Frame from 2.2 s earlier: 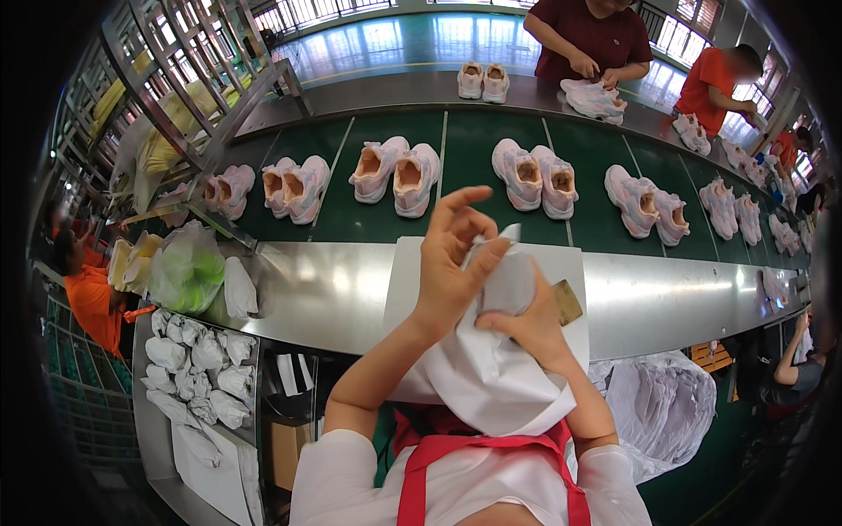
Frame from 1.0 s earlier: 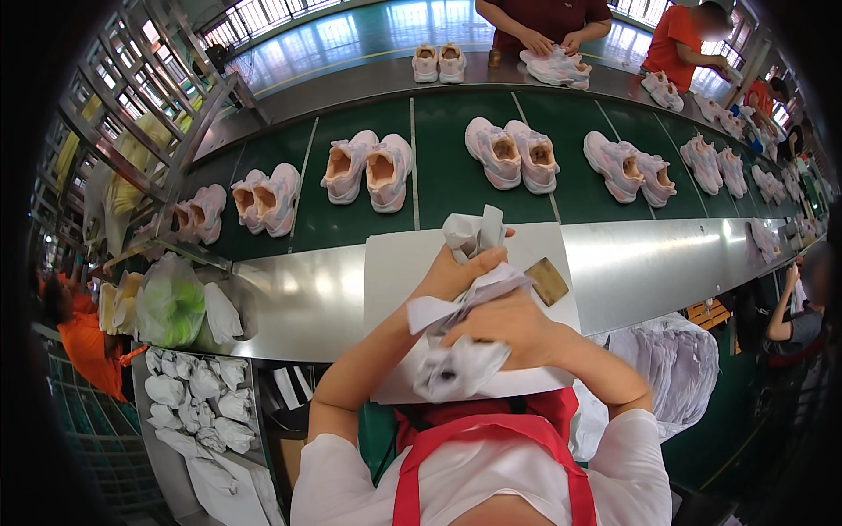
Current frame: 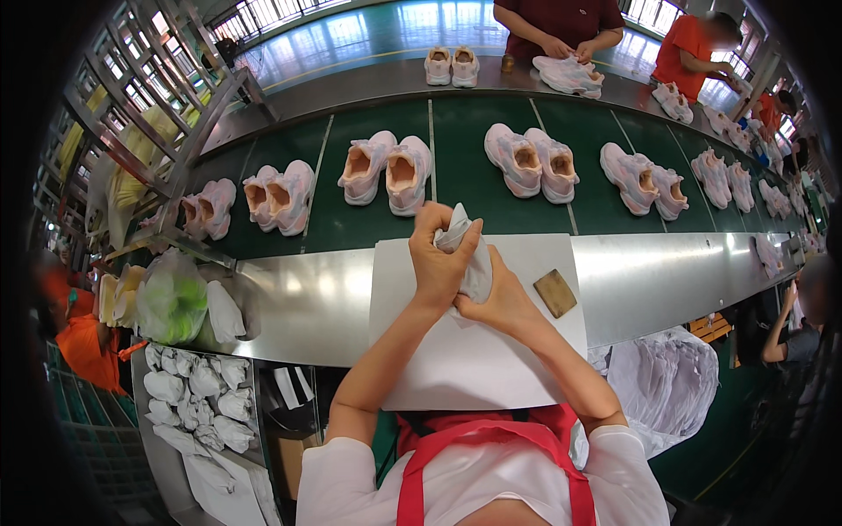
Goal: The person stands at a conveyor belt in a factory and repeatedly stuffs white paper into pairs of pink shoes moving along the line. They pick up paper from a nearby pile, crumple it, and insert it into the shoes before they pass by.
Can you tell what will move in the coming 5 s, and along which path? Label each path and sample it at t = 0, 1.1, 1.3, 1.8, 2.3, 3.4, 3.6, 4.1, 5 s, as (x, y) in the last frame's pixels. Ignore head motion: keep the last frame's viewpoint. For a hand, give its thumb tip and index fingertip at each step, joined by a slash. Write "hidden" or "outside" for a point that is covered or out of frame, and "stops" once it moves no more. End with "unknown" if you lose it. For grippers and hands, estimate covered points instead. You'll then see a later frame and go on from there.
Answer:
brown rectangular block: (555, 293) (555, 293) (555, 293) (555, 293) (555, 293) (541, 300) (535, 300) (573, 290) (573, 290)
white stuffing paper: (467, 256) (497, 219) (475, 192) (454, 186) hidden hidden hidden hidden hidden
white stuffing paper: (471, 345) (471, 345) (471, 345) (471, 345) (471, 345) (498, 328) (508, 340) (491, 354) (476, 354)
greyish tissue paper sheet: hidden hidden hidden hidden hidden hidden hidden (654, 372) (623, 362)
pink sneaker: (408, 175) (449, 183) (451, 188) (457, 193) (464, 194) (489, 186) stops
left hand: (475, 221)/(467, 222) (442, 173)/(431, 169) (452, 165)/(445, 164) (453, 163)/(450, 162) (458, 182)/(456, 164) (500, 307)/(520, 290) (498, 301)/(511, 295) (502, 306)/(500, 312) (495, 305)/(492, 310)
right hand: (456, 304)/(474, 249) (506, 244)/(520, 226) (488, 213)/(501, 194) (465, 204)/(470, 192) (465, 189)/(470, 166) (531, 306)/(537, 300) (535, 305)/(541, 297) (628, 340)/(632, 336) (621, 383)/(627, 378)

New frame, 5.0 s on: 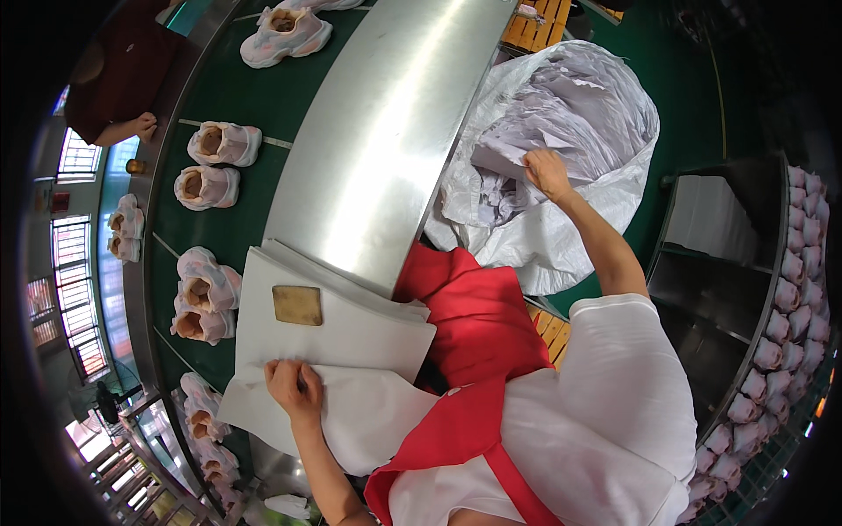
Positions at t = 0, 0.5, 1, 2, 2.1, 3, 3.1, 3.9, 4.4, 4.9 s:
white stuffing paper: (335, 410) (337, 408) (341, 427) (278, 391) (277, 373) (260, 398) (249, 395) (252, 379) (217, 288) (214, 271)
greyish tissue paper sheet: (507, 151) (511, 142) (237, 185) hidden hidden (310, 466) (275, 452) hidden hidden hidden
pink sneaker: (201, 322) (201, 322) (201, 322) (201, 322) (201, 322) (201, 322) (201, 322) (201, 322) (218, 261) (232, 257)
left hand: (301, 363)/(304, 371) (303, 367)/(306, 375) (336, 426)/(323, 434) (268, 426)/(195, 403) (298, 416)/(215, 386) (242, 413)/(251, 382) (229, 427)/(241, 383) (198, 406)/(208, 390) (180, 290)/(181, 284) (196, 263)/(198, 263)
right hand: (528, 169)/(527, 161) (541, 148)/(548, 146) (314, 276)/(303, 259) (263, 425)/(235, 388) (256, 415)/(231, 380) (303, 475)/(281, 486) (279, 459)/(247, 457) (275, 418)/(234, 378) (240, 306)/(222, 282) (227, 284)/(222, 265)

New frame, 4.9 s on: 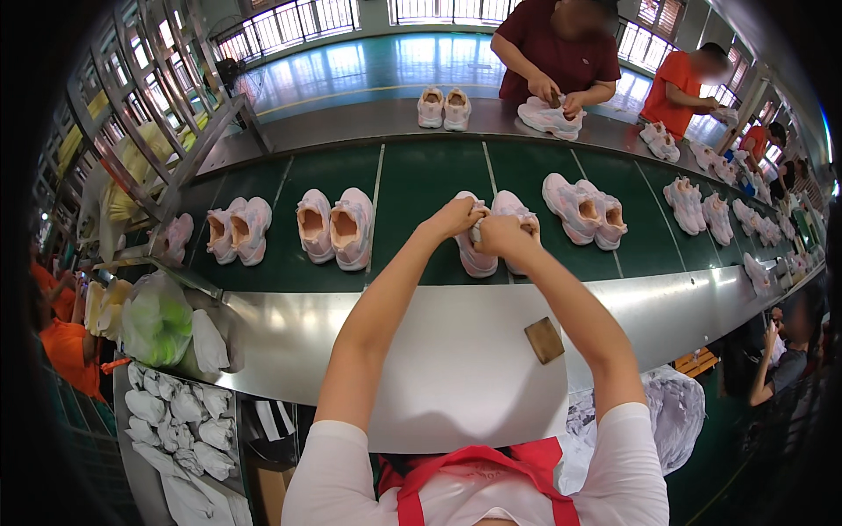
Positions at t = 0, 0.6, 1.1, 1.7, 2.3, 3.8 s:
white stuffing paper: (467, 366) (467, 366) (467, 366) (455, 375) (451, 384) (413, 383)
greyish tissue paper sheet: hidden hidden hidden hidden (658, 414) (610, 413)
pink sneaker: (475, 239) (477, 240) (484, 241) (490, 229) stops
left hand: (483, 212)/(473, 210) (480, 238)/(478, 213) (482, 224)/(483, 211) (496, 357)/(504, 347) (490, 355)/(492, 354) (472, 348)/(467, 348)
right hand: (480, 250)/(492, 241) (493, 243)/(491, 211) (496, 230)/(503, 213) (535, 339)/(541, 330) (545, 333)/(561, 316) (601, 434)/(605, 431)

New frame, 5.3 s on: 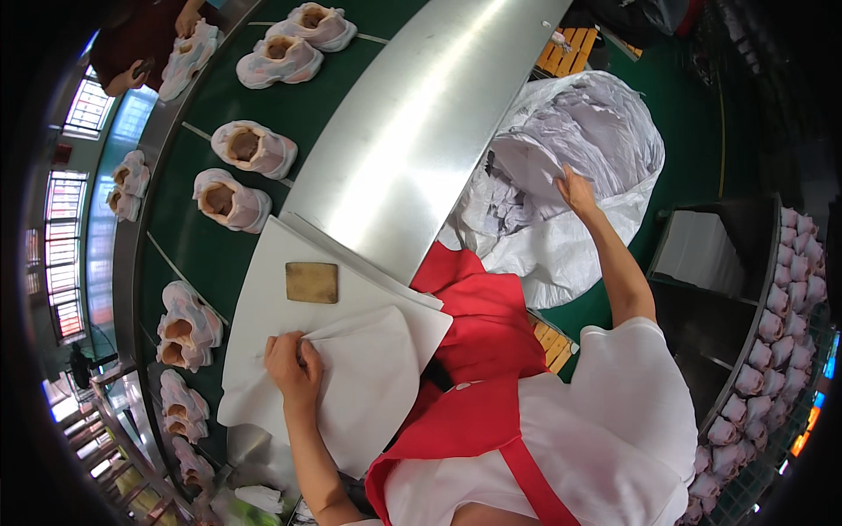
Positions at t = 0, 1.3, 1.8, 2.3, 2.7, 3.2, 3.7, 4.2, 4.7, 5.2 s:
white stuffing paper: (342, 388) (289, 468) (197, 334) (303, 422) (238, 392) (225, 374) (222, 389) (201, 280) hidden hidden
greyish tissue paper sheet: (529, 164) hidden (209, 395) (275, 404) (222, 437) hidden hidden hidden hidden hidden
pink sneaker: (192, 316) (192, 316) (192, 316) (192, 316) (192, 316) (192, 316) (192, 316) (215, 259) (217, 263) (223, 252)
left hand: (302, 343)/(303, 338) (210, 453)/(167, 411) (296, 398)/(276, 351) (272, 411)/(283, 354) (205, 406)/(235, 345) (202, 376)/(207, 363) (180, 386)/(204, 385) (188, 257)/(185, 252) (193, 256)/(193, 252) (200, 251)/(191, 249)
right hand: (556, 179)/(562, 174) (292, 449)/(216, 396) (204, 343)/(174, 333) (360, 464)/(341, 471) (259, 418)/(219, 389) (268, 390)/(219, 346) (254, 399)/(221, 366) (217, 286)/(213, 259) (205, 287)/(210, 266) (215, 243)/(199, 231)

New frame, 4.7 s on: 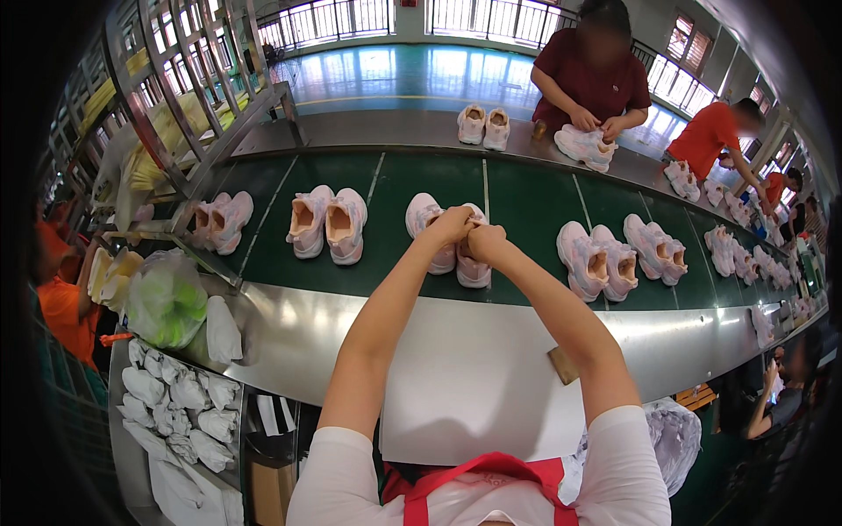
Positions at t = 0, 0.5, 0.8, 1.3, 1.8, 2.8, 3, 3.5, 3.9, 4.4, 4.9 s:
white stuffing paper: (480, 379) (480, 379) (480, 379) (480, 379) (477, 400) (441, 408) (436, 402) (436, 402) (433, 405) (436, 412) (479, 435)
greyish tissue paper sheet: hidden hidden hidden hidden hidden (620, 447) (623, 448) (617, 443) (612, 447) (615, 435) (697, 347)
pink sneaker: (474, 250) (478, 250) (481, 245) (513, 253) stops
left hand: (474, 224)/(472, 220) (479, 230)/(479, 219) (474, 230)/(467, 217) (511, 348)/(518, 339) (512, 370)/(525, 369) (502, 369)/(496, 371) (500, 368)/(493, 368) (502, 368)/(495, 367) (499, 368)/(493, 368) (496, 371)/(495, 370) (534, 413)/(531, 415)
right hand: (462, 248)/(478, 246) (485, 241)/(492, 222) (512, 249)/(519, 228) (554, 359)/(569, 344) (552, 371)/(556, 369) (628, 454)/(633, 455) (613, 456)/(617, 456) (623, 452)/(638, 449) (622, 460)/(633, 455) (618, 456)/(624, 454) (649, 407)/(655, 395)

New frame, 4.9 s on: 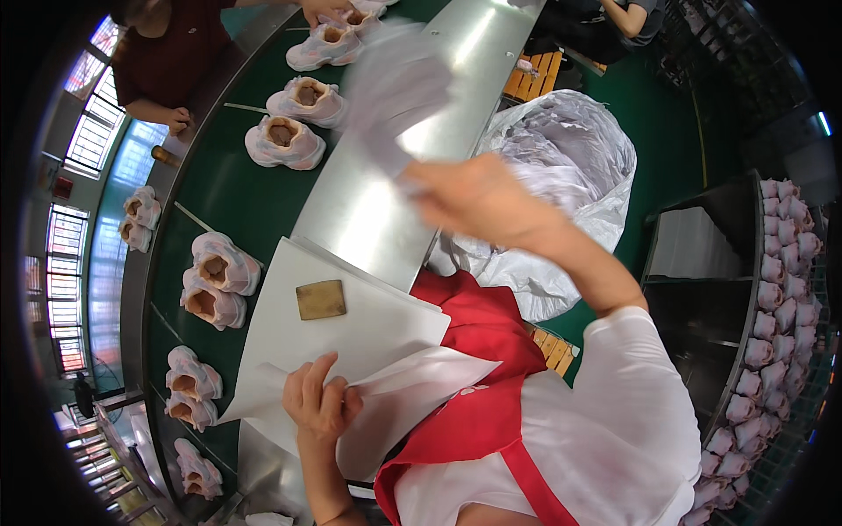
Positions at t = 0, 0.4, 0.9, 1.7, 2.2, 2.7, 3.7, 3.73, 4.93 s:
white stuffing paper: (368, 401) (326, 417) (312, 445) (320, 428) (274, 374) (235, 383) (264, 392) (262, 388) (238, 233)
greyish tissue paper sheet: (392, 95) (331, 383) (245, 449) (306, 413) hidden hidden hidden hidden hidden
pink sneaker: (212, 301) (212, 301) (212, 301) (212, 301) (212, 301) (212, 301) (212, 301) (212, 301) (247, 235)
left hand: (337, 379)/(335, 385) (250, 410)/(239, 401) (232, 440)/(208, 382) (272, 406)/(294, 358) (240, 362)/(248, 319) (217, 366)/(224, 360) (196, 385)/(221, 383) (194, 383)/(218, 380) (231, 233)/(215, 226)
right hand: (432, 212)/(419, 197) (273, 357)/(241, 327) (323, 445)/(264, 389) (368, 455)/(357, 464) (289, 368)/(262, 345) (288, 384)/(234, 325) (298, 403)/(259, 366) (297, 399)/(256, 365) (241, 232)/(218, 216)

